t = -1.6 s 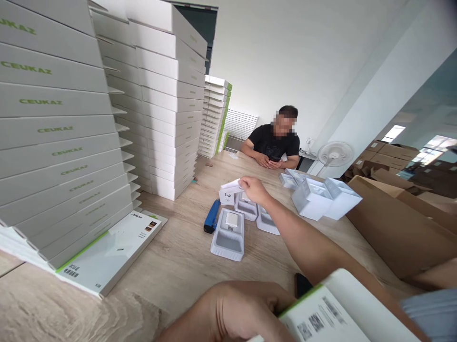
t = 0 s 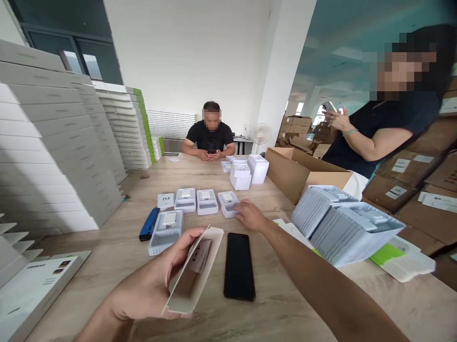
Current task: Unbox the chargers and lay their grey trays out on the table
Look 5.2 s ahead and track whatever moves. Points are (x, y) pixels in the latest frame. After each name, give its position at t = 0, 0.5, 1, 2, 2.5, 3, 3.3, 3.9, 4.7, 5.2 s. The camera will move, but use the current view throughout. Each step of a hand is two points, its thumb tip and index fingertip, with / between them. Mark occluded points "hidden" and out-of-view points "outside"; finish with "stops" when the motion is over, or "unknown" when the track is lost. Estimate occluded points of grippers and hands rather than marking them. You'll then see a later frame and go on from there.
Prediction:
white and green charger box: (196, 271) (199, 278) (152, 261) (190, 246) (182, 268) (203, 264) (198, 274) (193, 286) (204, 257) (206, 257)
grey tray with charger: (228, 203) (236, 211) (237, 206) (221, 239) (199, 241) hidden hidden hidden hidden hidden
left hand: (191, 318)/(209, 230) outside/(213, 241) (139, 331)/(186, 229) (191, 270)/(193, 228) (198, 282)/(207, 233) (206, 236)/(200, 214) (208, 237)/(207, 222) (215, 246)/(214, 242) (214, 259)/(209, 234) (214, 259)/(210, 233)
right hand: (236, 216)/(232, 214) (237, 215)/(236, 201) (248, 216)/(240, 201) (244, 264)/(235, 222) (226, 259)/(214, 235) (230, 236)/(231, 216) (238, 223)/(228, 219) (227, 244)/(233, 245) (227, 235)/(229, 237) (227, 236)/(226, 239)

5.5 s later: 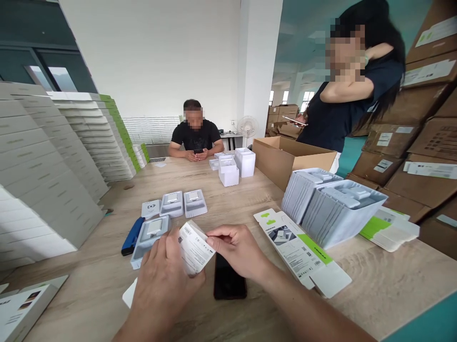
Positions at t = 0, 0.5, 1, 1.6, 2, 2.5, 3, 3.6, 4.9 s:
white and green charger box: (191, 252) (181, 247) outside outside outside outside (4, 309) stops
white and green charger box: (298, 251) (298, 251) (298, 251) (298, 251) (298, 251) (297, 244) (180, 242) (190, 276) (172, 262)
left hand: (193, 259)/(181, 228) (192, 259)/(168, 217) outside outside unknown
right hand: (208, 239)/(201, 238) (202, 263)/(194, 240) (204, 266)/(189, 262) (206, 264)/(193, 270) (223, 234)/(214, 231) (295, 263)/(292, 250) unknown

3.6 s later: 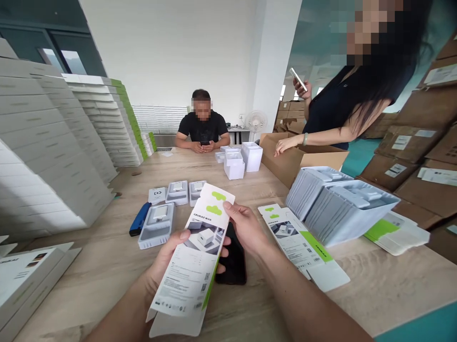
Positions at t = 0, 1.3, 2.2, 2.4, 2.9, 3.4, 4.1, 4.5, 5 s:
white and green charger box: (194, 258) (178, 243) (197, 240) (191, 240) (199, 214) (204, 219) (191, 254) (204, 213) (202, 219)
left hand: (189, 231)/(220, 233) (186, 257)/(191, 206) (201, 252)/(211, 209) (199, 253)/(207, 210) (200, 231)/(175, 192) (197, 242)/(188, 198) (180, 256)/(200, 205) (191, 227)/(189, 200) (192, 221)/(200, 209)
right hand: (224, 203)/(215, 210) (213, 230)/(201, 213) (217, 225)/(221, 222) (213, 228)/(216, 228) (222, 208)/(218, 204) (227, 206)/(223, 195) (224, 224)/(220, 216) (222, 223)/(205, 223) (220, 214)/(210, 208)

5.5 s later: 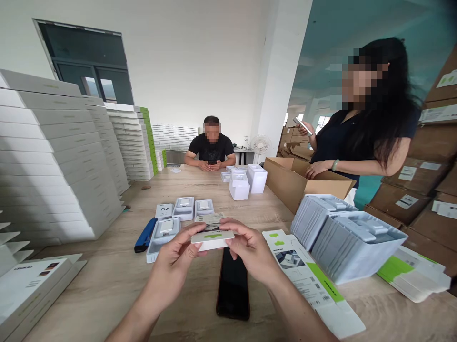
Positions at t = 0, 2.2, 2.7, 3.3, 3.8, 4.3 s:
white and green charger box: (212, 236) hidden hidden (203, 265) (199, 286) (204, 272)
small white paper leaflet: (164, 209) (161, 211) (159, 212) (177, 196) (229, 230) hidden
right hand: (226, 242)/(219, 229) (165, 220)/(161, 215) (163, 218)/(160, 218) (186, 189)/(189, 195) (242, 222)/(238, 219) (221, 255)/(221, 223)

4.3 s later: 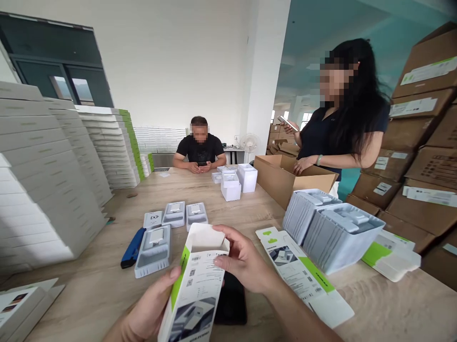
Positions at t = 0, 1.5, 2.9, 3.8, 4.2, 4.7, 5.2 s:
white and green charger box: (196, 285) (167, 295) (194, 294) (190, 313) (187, 313) (200, 279) (206, 278)
grey tray with charger: (196, 214) (211, 224) hidden hidden hidden hidden hidden
left hand: (186, 265)/(211, 273) outside/(180, 249) (191, 258)/(180, 230) (197, 263)/(193, 256) (200, 270)/(197, 260) (205, 279)/(199, 248) (206, 283)/(203, 252)
right hand: (214, 264)/(212, 230) (220, 232)/(213, 219) (213, 258)/(218, 229) (217, 252)/(211, 260) (206, 269)/(216, 265) (214, 251)/(219, 256) (216, 253)/(216, 254)

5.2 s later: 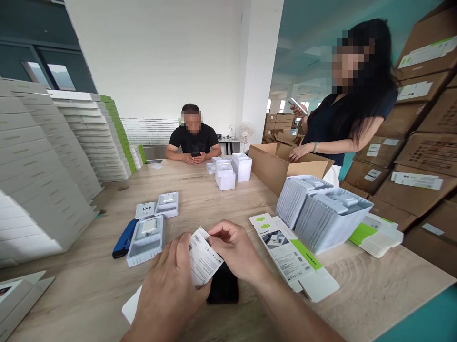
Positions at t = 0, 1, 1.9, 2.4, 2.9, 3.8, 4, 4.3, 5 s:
white and green charger box: (196, 263) (147, 262) outside outside stops
white and green charger box: (291, 255) (291, 255) (291, 255) (291, 255) (289, 254) (165, 286) (170, 285) (169, 275) (170, 256)
left hand: (198, 267)/(194, 238) (158, 281)/(143, 225) outside unknown
right hand: (206, 239)/(206, 239) (210, 264)/(203, 242) (203, 267)/(195, 266) (237, 235)/(232, 226) (296, 274)/(292, 272) (208, 228)/(207, 218) (214, 225)/(211, 233) (206, 242)/(199, 240) (207, 246)/(207, 216)

